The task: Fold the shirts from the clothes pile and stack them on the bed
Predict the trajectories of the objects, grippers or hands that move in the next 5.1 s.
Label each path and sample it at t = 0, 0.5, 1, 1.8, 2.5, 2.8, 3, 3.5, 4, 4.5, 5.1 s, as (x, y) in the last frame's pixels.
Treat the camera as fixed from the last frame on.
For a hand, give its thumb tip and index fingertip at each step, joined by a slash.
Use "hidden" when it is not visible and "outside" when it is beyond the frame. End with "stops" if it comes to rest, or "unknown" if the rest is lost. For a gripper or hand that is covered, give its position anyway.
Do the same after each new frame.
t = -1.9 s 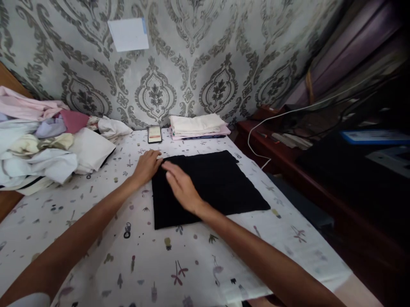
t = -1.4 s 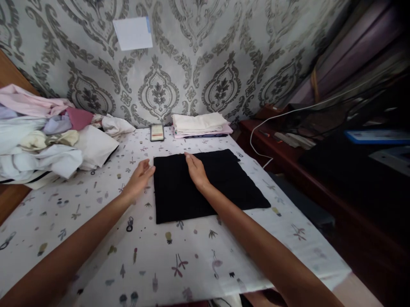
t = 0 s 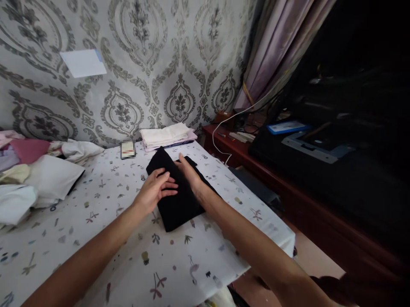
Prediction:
black shirt: (179, 191) (179, 190) (180, 192) (166, 202) stops
left hand: (170, 173)/(167, 171) (159, 169)/(160, 161) (154, 166)/(150, 166) (164, 175)/(167, 174) (177, 172)/(178, 165) (184, 179)/(184, 169) (186, 176)/(188, 168) (185, 166)/(188, 166) (186, 169)/(191, 167) (189, 180)/(191, 173) (150, 175)/(151, 167)
right hand: (176, 154)/(163, 164) (177, 172)/(175, 166) (156, 158)/(144, 164) (194, 165)/(190, 167) (184, 161)/(174, 159) (201, 157)/(194, 154) (198, 162)/(200, 166) (198, 174)/(199, 173) (208, 166)/(200, 161) (176, 162)/(176, 157) (147, 199)/(145, 192)

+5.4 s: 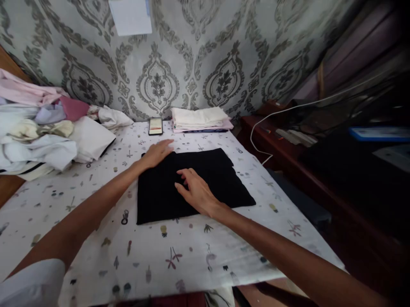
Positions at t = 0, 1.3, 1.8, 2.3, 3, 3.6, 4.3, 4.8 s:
black shirt: (191, 184) (191, 182) (215, 177) (216, 174) (218, 179) stops
left hand: (171, 147)/(174, 140) (157, 167)/(155, 161) (202, 150)/(199, 146) (222, 163)/(219, 148) (239, 182)/(233, 168) (255, 233)/(256, 215) (204, 147)/(203, 141) (190, 161)/(190, 166)

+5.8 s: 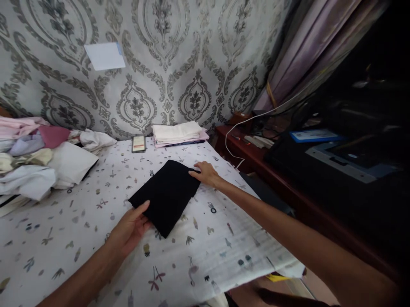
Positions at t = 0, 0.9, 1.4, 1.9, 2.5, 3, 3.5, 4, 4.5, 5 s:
black shirt: (167, 196) (175, 129) stops
white FILA T-shirt: (96, 140) (96, 140) (96, 140) (96, 140) (96, 140) (91, 139) (108, 160) (129, 188) (154, 202) (152, 201)
left hand: (150, 203)/(150, 196) (156, 129)/(153, 119) unknown
right hand: (191, 173)/(194, 170) (194, 128)/(198, 126) (195, 128)/(197, 125) (167, 132)/(168, 129) (182, 131)/(182, 130) (176, 146)/(175, 144) (154, 149)/(150, 152) (144, 194)/(140, 180) (195, 206)/(191, 200) (180, 172)/(180, 170)

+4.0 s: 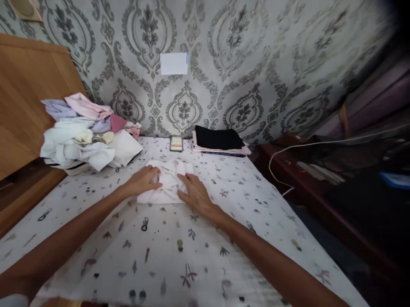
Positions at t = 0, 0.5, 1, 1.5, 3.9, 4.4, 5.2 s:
white FILA T-shirt: (167, 182) (188, 202) (187, 201) (187, 199) (187, 191) (192, 218) (188, 221)
left hand: (161, 184)/(160, 177) (131, 182)/(133, 182) (166, 178)/(170, 178) unknown
right hand: (181, 191)/(178, 177) (237, 221)/(230, 213) (224, 181)/(224, 179) (268, 245)/(283, 267) (260, 216)/(261, 211) (291, 241)/(294, 245) (245, 179)/(243, 180)

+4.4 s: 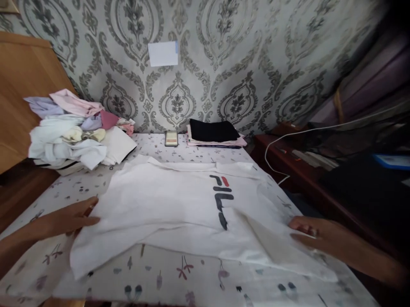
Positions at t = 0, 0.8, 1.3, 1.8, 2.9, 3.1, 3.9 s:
white FILA T-shirt: (189, 211) (186, 215) (180, 205) (181, 206) (182, 207) (184, 208) (179, 204)
left hand: (100, 212)/(99, 207) (135, 157)/(136, 157) (134, 147)/(134, 148) (136, 151)/(137, 149) (133, 171)/(134, 165) stops
right hand: (288, 227)/(291, 231) (241, 170)/(240, 170) (247, 158)/(247, 159) (238, 156)/(233, 151) (235, 154)/(239, 151) (233, 154)/(233, 151) (237, 173)/(233, 165)

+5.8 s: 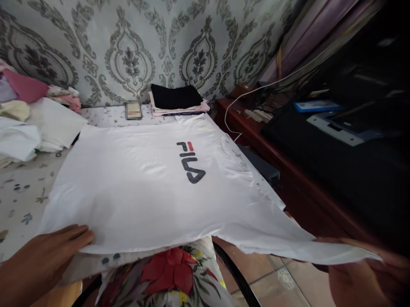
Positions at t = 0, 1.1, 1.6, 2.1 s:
white FILA T-shirt: (160, 183) (152, 172) (152, 170) (152, 169)

